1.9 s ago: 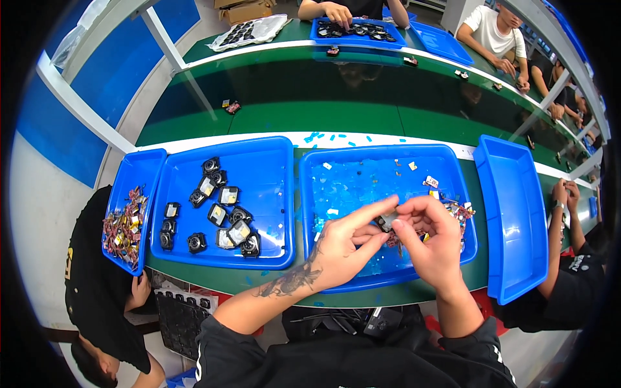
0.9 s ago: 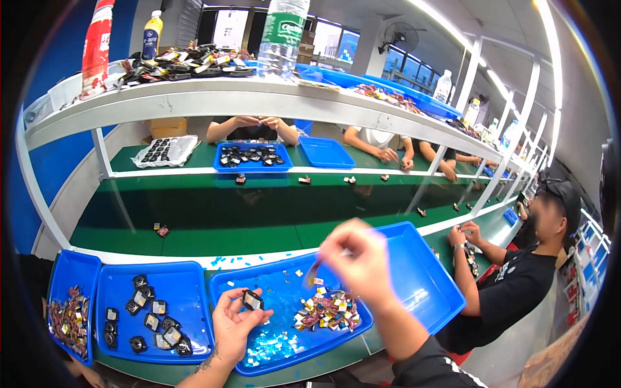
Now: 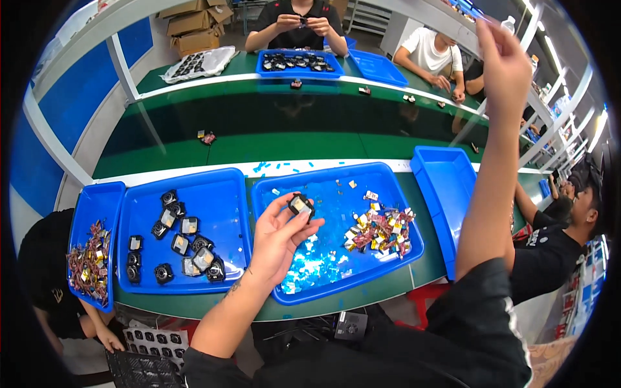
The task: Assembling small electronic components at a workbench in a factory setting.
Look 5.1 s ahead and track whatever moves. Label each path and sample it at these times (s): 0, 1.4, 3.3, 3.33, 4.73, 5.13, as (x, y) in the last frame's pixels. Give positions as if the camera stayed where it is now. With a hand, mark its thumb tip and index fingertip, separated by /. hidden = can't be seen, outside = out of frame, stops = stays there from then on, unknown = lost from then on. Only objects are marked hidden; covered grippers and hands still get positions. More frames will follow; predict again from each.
black square plastic housing: (301, 206) (315, 225) (317, 220) (315, 218) (336, 225) (329, 218)
wired circuit board with battery: hidden (346, 238) (360, 230) (360, 228) (340, 249) (334, 243)
left hand: (305, 213)/(300, 196) (337, 246)/(334, 236) (324, 231)/(329, 211) (320, 227)/(322, 204) (330, 240)/(335, 210) (321, 238)/(336, 220)
right hand: (478, 29)/(476, 26) (344, 232)/(348, 230) (360, 227)/(357, 219) (366, 225)/(364, 217) (345, 224)/(359, 222) (342, 246)/(343, 239)

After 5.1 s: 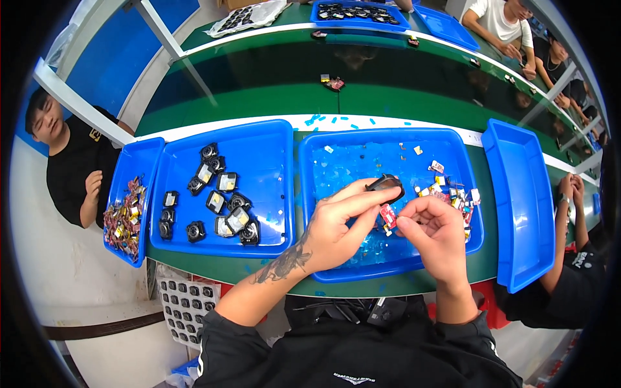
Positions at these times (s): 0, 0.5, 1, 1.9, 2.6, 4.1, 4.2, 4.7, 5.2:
black square plastic housing: (387, 186) (382, 200) (378, 199) (381, 198) (447, 97) stops
black square plastic housing: (227, 181) (227, 181) (227, 181) (227, 181) (227, 181) (355, 200) (355, 200) (350, 199) (348, 203)
wired circuit board with battery: (388, 217) (397, 213) (392, 216) (385, 220) (441, 91) (454, 98) stops
left hand: (375, 210)/(395, 191) (380, 219)/(393, 204) (381, 216)/(389, 211) (385, 215)/(390, 180) (218, 189)/(215, 175) (373, 222)/(374, 212) (373, 221)/(375, 213) (369, 222)/(370, 214) (367, 213)/(368, 209)
right hand: (397, 223)/(400, 215) (400, 213)/(402, 208) (398, 221)/(402, 209) (394, 209)/(409, 177) (442, 99)/(449, 95) (383, 207)/(384, 212) (382, 206)/(383, 212) (381, 209)/(384, 215) (376, 208)/(372, 195)

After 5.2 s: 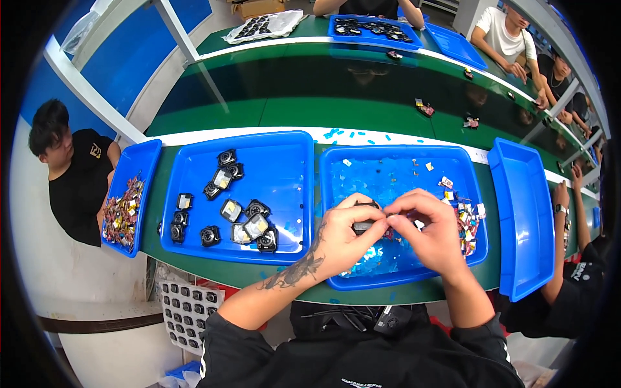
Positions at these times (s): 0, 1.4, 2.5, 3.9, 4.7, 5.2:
black square plastic housing: (366, 214) (390, 207) (382, 210) (389, 219) (388, 231) (388, 222)
wired circuit board with battery: (391, 231) (414, 226) (397, 230) (388, 241) (395, 247) (395, 233)
left hand: (383, 224)/(384, 220) (384, 228)/(396, 197) (382, 230)/(395, 213) (388, 238)/(396, 195) (394, 251)/(394, 200) (389, 241)/(387, 199)
right hand: (393, 220)/(389, 207) (389, 220)/(393, 216) (404, 232)/(407, 222) (403, 234)/(413, 203) (400, 236)/(398, 227) (439, 206)/(438, 193)

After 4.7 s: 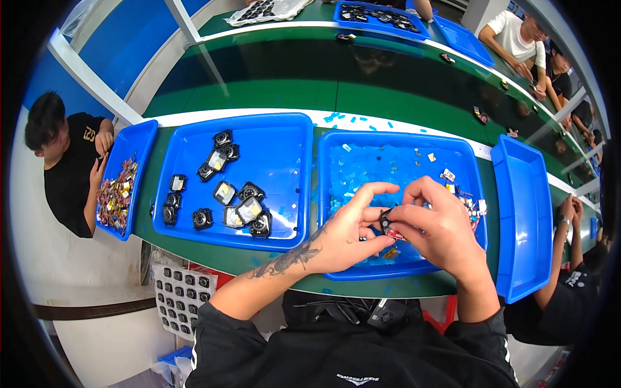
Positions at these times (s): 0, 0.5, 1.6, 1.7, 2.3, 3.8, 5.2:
black square plastic housing: (387, 221) (395, 211) (387, 208) (386, 209) (383, 206) (419, 101) (472, 109)
black square plastic housing: (249, 210) (249, 210) (249, 210) (249, 210) (249, 210) (249, 211) (395, 208)
wired circuit board with battery: (394, 239) (401, 223) (393, 228) (392, 228) (386, 229) (419, 95) (470, 104)
left hand: (393, 243)/(395, 190) (388, 232)/(388, 188) (386, 226)/(397, 197) (387, 227)/(397, 198) (384, 224)/(396, 196) (246, 212)/(242, 199) (397, 216)/(405, 207)
right hand: (400, 227)/(399, 218) (441, 199)/(441, 185) (402, 221)/(406, 219) (402, 220)/(406, 219) (400, 220)/(404, 221) (420, 104)/(433, 99) (410, 190)/(412, 184)

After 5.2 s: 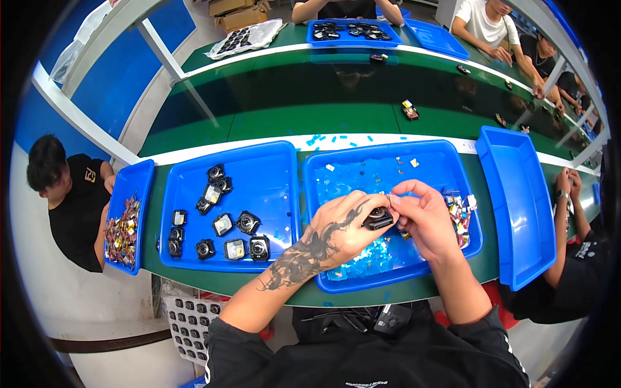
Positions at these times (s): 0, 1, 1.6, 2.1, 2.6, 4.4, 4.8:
black square plastic housing: (378, 217) (369, 204) (364, 195) (380, 194) (384, 195) (380, 209) (386, 204)
wired circuit board with battery: (398, 217) (400, 230) (389, 211) (382, 218) (397, 218) (382, 213) (386, 213)
left hand: (384, 224)/(390, 215) (391, 237)/(387, 227) (366, 205)/(371, 181) (379, 213)/(378, 170) (379, 218)/(384, 181) (383, 219)/(387, 212) (382, 219)/(392, 192)
right hand: (393, 198)/(395, 192) (390, 206)/(390, 216) (399, 204)/(399, 195) (390, 204)/(390, 197) (389, 208)/(391, 205) (397, 217)/(403, 209) (394, 214)/(407, 194)

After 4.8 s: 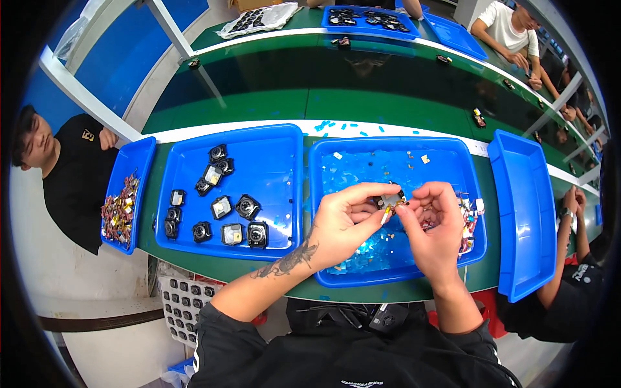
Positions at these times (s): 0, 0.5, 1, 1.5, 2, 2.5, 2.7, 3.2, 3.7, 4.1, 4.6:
black square plastic housing: (391, 201) (372, 156) (396, 103) (406, 104) (425, 107) stops
black square plastic housing: (247, 207) (247, 207) (247, 207) (284, 191) (341, 168) (375, 191) (357, 186) (367, 208) (362, 196) (363, 191) (367, 208)
wired circuit board with battery: (390, 210) (370, 152) (396, 101) (405, 102) (422, 104) stops
wired circuit board with battery: hidden hidden hidden hidden hidden (409, 214) (400, 207) (403, 229) (389, 213) (386, 214) (376, 220)
left hand: (385, 215)/(397, 188) (344, 201)/(342, 159) (236, 215)/(248, 194) (251, 195)/(248, 186) (345, 164)/(350, 152) (401, 216)/(401, 200) (389, 208)/(392, 196) (392, 231)/(390, 220) (387, 223)/(383, 212) (381, 217)/(379, 208) (362, 210)/(368, 188)
right hand: (398, 211)/(413, 191) (401, 149)/(400, 127) (399, 108)/(411, 105) (398, 109)/(397, 105) (464, 179)/(465, 170) (411, 207)/(412, 209) (400, 210)/(403, 209) (401, 218)/(401, 213) (396, 196)/(398, 191) (391, 211)/(392, 202) (383, 221)/(382, 212)

